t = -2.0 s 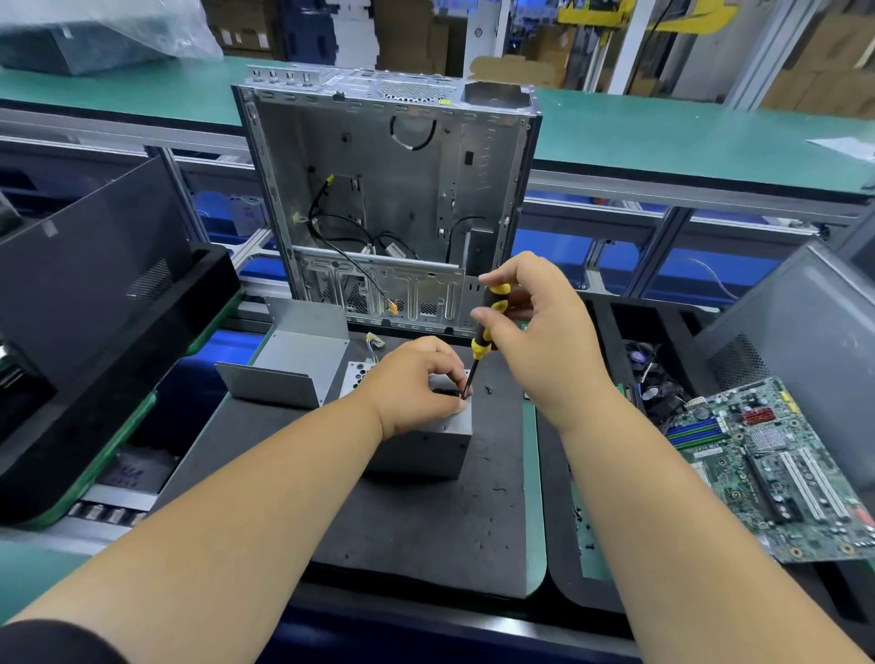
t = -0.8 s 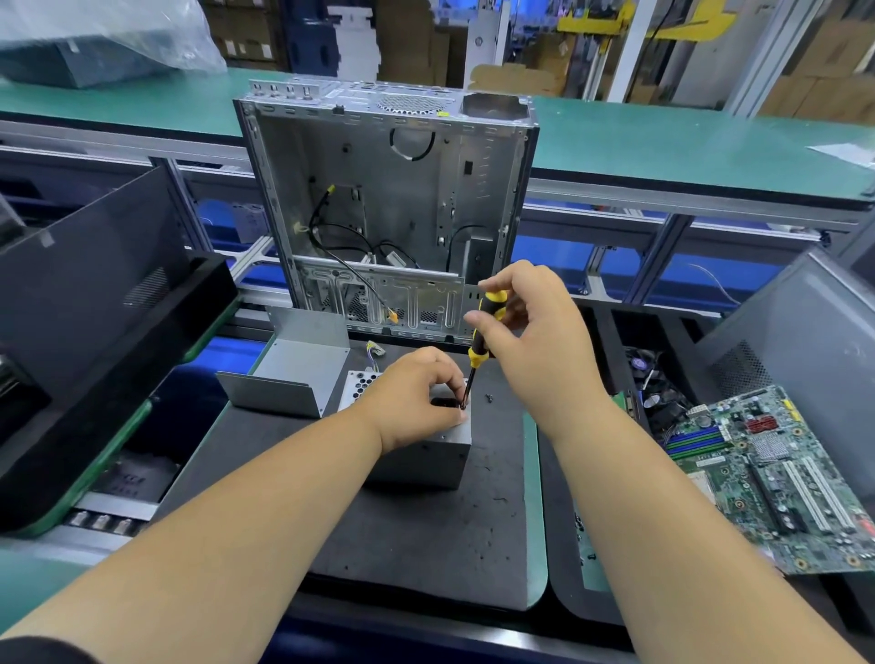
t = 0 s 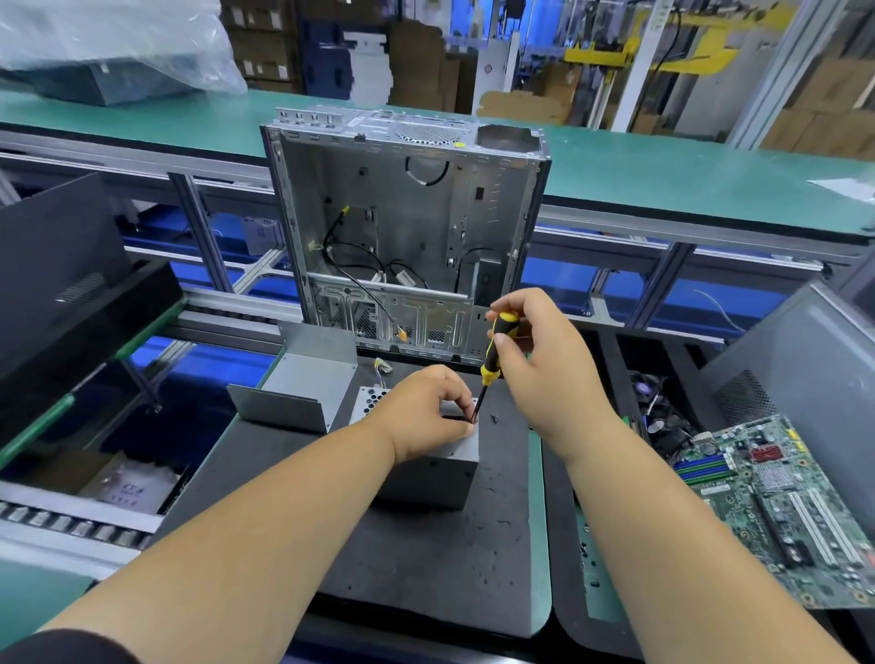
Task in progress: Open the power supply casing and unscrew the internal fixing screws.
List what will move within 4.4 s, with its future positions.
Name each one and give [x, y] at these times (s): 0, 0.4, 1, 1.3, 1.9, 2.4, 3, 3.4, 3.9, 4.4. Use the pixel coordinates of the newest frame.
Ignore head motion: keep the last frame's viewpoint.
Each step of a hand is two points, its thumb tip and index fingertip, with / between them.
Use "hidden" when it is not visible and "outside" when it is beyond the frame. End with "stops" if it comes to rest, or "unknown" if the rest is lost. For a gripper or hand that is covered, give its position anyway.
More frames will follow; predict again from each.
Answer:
yellow and black screwdriver: [491, 367] [490, 365] [483, 367] [483, 368] [489, 370] [485, 369] [546, 365] [529, 368] [536, 366] hidden
small dark screw: [473, 420] [473, 420] [473, 420] [473, 420] [473, 420] [473, 420] [481, 384] [485, 361] [498, 363] [495, 417]
left hand: [471, 427]/[472, 422] [474, 428]/[476, 420] [472, 431]/[470, 423] [471, 434]/[475, 426] [478, 428]/[473, 424] [475, 427]/[473, 424] [469, 390]/[465, 391] [488, 349]/[493, 362] [476, 353]/[487, 354] [428, 364]/[441, 361]
right hand: [498, 335]/[492, 314] [498, 340]/[486, 312] [479, 335]/[485, 314] [481, 334]/[484, 313] [501, 338]/[486, 315] [487, 341]/[486, 307] [538, 328]/[526, 303] [486, 364]/[489, 354] [501, 361]/[503, 366] [498, 417]/[505, 424]

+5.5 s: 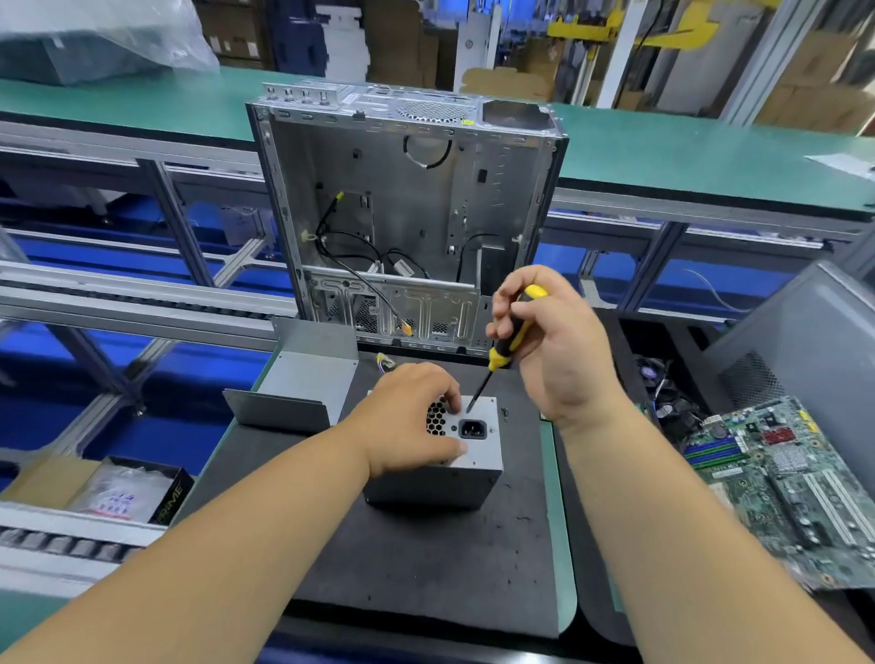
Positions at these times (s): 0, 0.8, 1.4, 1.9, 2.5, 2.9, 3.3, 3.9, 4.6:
yellow and black screwdriver: [502, 352] [469, 365] [465, 364] [466, 363] [460, 362] [472, 361] [464, 362] stops
left hand: [460, 446]/[459, 413] [455, 439]/[449, 419] [456, 439]/[448, 417] [454, 437]/[445, 419] stops
right hand: [512, 318]/[505, 300] [473, 339]/[457, 327] [473, 316]/[472, 312] [475, 317]/[471, 313] [472, 300]/[450, 309] [488, 298]/[475, 314] [471, 283]/[470, 312] [475, 283]/[450, 308] [481, 290]/[452, 314]

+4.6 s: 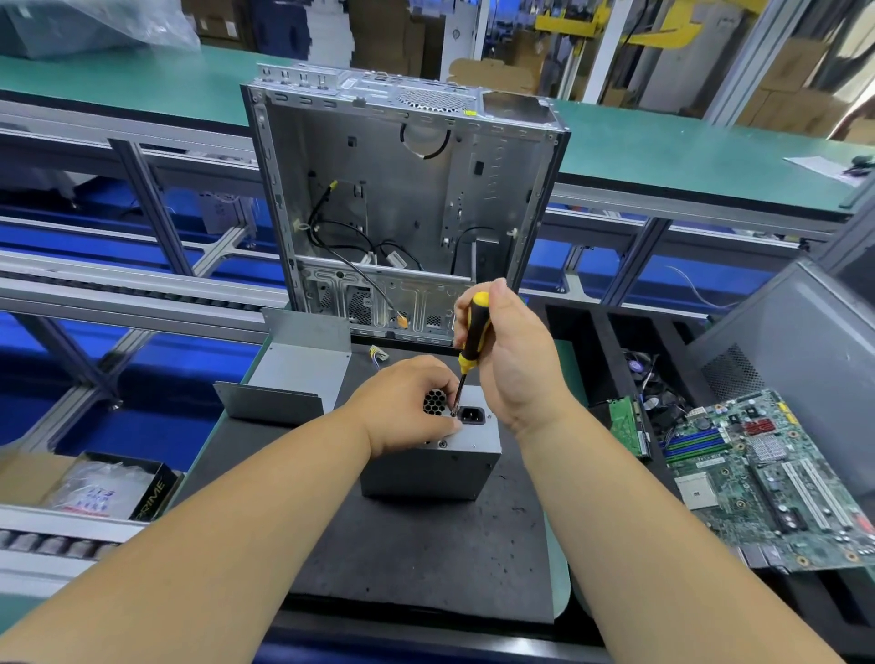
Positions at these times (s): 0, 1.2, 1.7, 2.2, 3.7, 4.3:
left hand: [457, 423]/[449, 409] [457, 422]/[449, 408] [455, 423]/[448, 408] [464, 450]/[470, 394] [468, 456]/[480, 388] [467, 456]/[477, 391]
right hand: [487, 283]/[458, 307] [488, 281]/[456, 323] [501, 271]/[459, 311] [488, 288]/[478, 308] [497, 275]/[461, 305] [490, 279]/[468, 306]

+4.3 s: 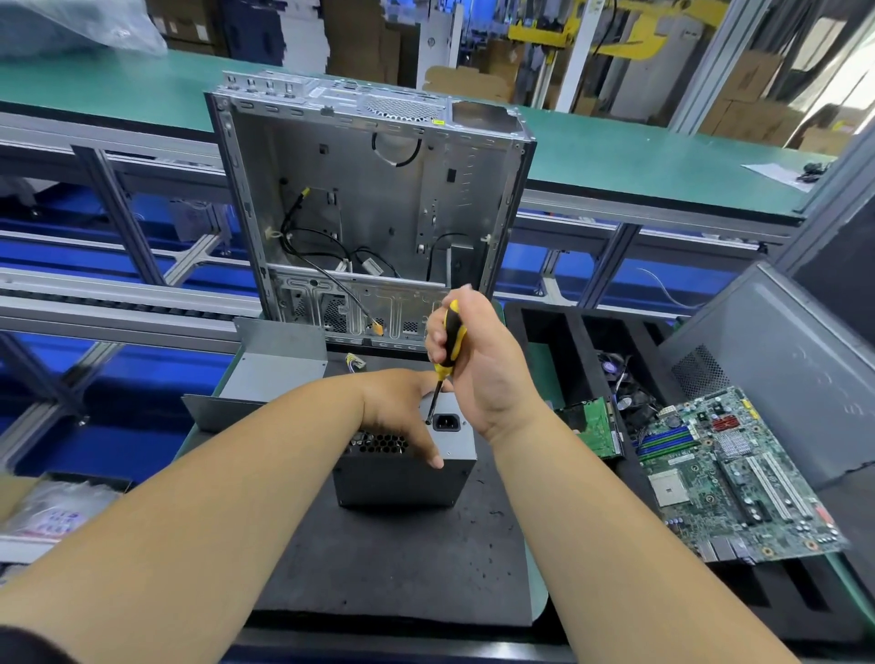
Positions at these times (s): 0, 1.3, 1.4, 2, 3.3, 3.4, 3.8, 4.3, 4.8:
left hand: [442, 463]/[452, 397] [430, 434]/[426, 417] [429, 434]/[425, 418] [428, 429]/[427, 413] [431, 414]/[427, 422] [434, 414]/[435, 422] [436, 413]/[432, 423] [436, 414]/[432, 423] [439, 412]/[451, 393]
right hand: [459, 287]/[439, 313] [458, 304]/[449, 320] [470, 298]/[440, 313] [455, 300]/[422, 313] [430, 324]/[443, 318] [446, 329]/[447, 316] [449, 335]/[456, 321] [440, 328]/[458, 320] [438, 327]/[453, 320]

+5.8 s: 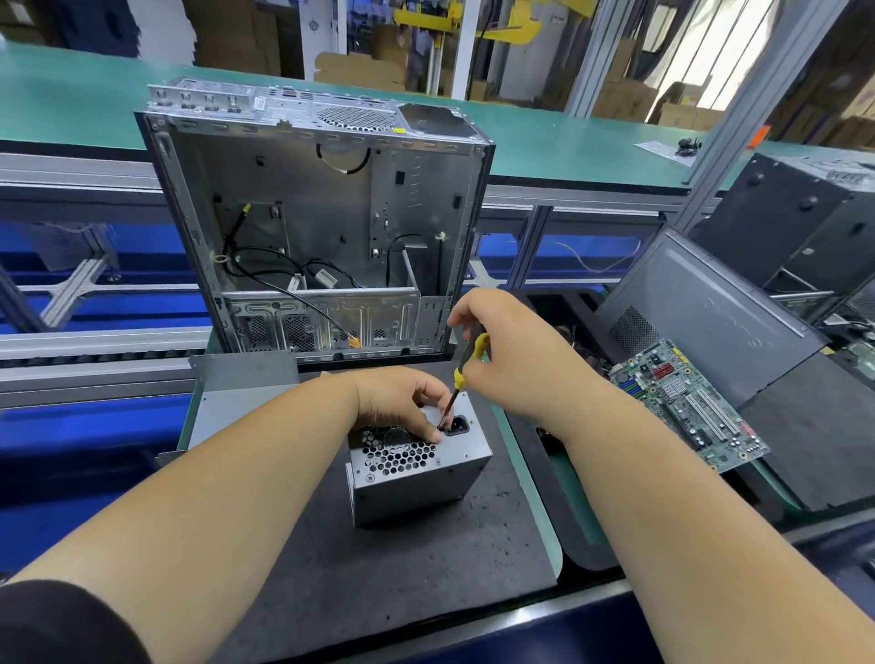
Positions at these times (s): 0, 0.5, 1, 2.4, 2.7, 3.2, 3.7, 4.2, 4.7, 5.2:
yellow and black screwdriver: [463, 374] [466, 378] [469, 378] [490, 366] [521, 352] [532, 350] [528, 361] [517, 366] [475, 376] [482, 360]
small dark screw: [442, 429] [442, 429] [442, 429] [439, 409] [453, 379] [468, 364] [459, 400] [460, 392] hidden hidden
left hand: [444, 442]/[447, 427] [443, 444]/[443, 416] [442, 449]/[444, 423] [442, 407]/[441, 412] [444, 380]/[454, 385] [465, 364]/[470, 364] [456, 400]/[458, 398] [458, 373]/[460, 373] [410, 376]/[410, 389] [422, 424]/[404, 392]
right hand: [470, 361]/[451, 328] [455, 354]/[450, 334] [451, 347]/[457, 332] [489, 334]/[500, 326] [544, 320]/[555, 339] [548, 350]/[544, 357] [538, 368]/[531, 370] [527, 377]/[514, 374] [470, 397]/[472, 393] [489, 362]/[501, 358]

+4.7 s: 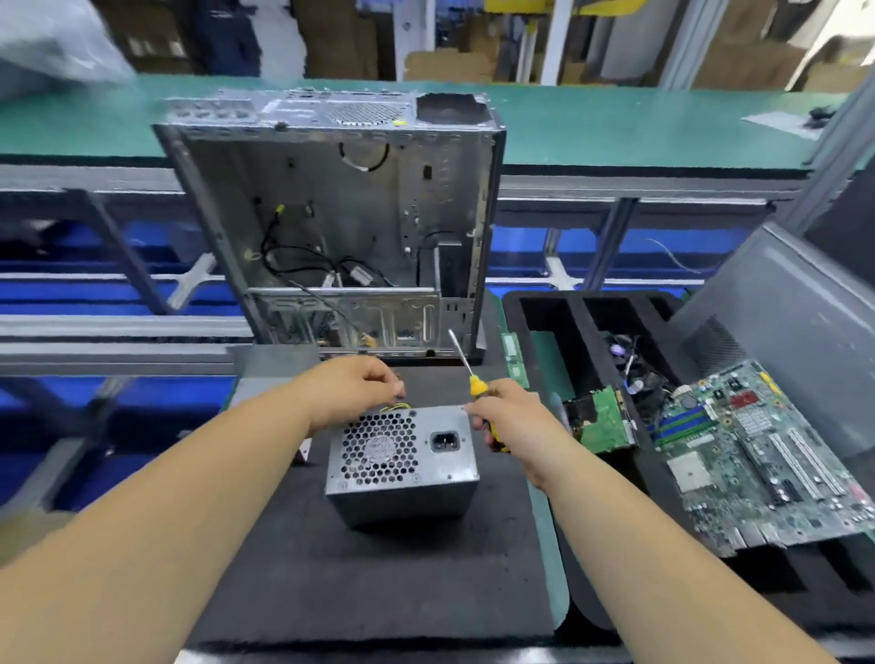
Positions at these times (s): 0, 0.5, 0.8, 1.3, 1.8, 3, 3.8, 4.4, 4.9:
yellow and black screwdriver: [479, 387] [467, 373] [462, 375] [435, 374] [426, 373] [414, 365] [406, 359] [410, 357] [401, 358]
left hand: [403, 382]/[404, 395] [408, 434]/[397, 398] [422, 424]/[405, 385] [420, 422]/[412, 411] [420, 426]/[410, 411] [418, 415]/[411, 412] [414, 417]/[408, 411] [418, 409]/[413, 403] [417, 411]/[407, 409]
right hand: [470, 410]/[474, 406] [477, 376]/[488, 373] [466, 358]/[476, 365] [436, 349]/[451, 353] [430, 351]/[444, 350] [389, 321]/[397, 322] [412, 310]/[406, 305] [435, 291]/[406, 304] [406, 291]/[414, 314]

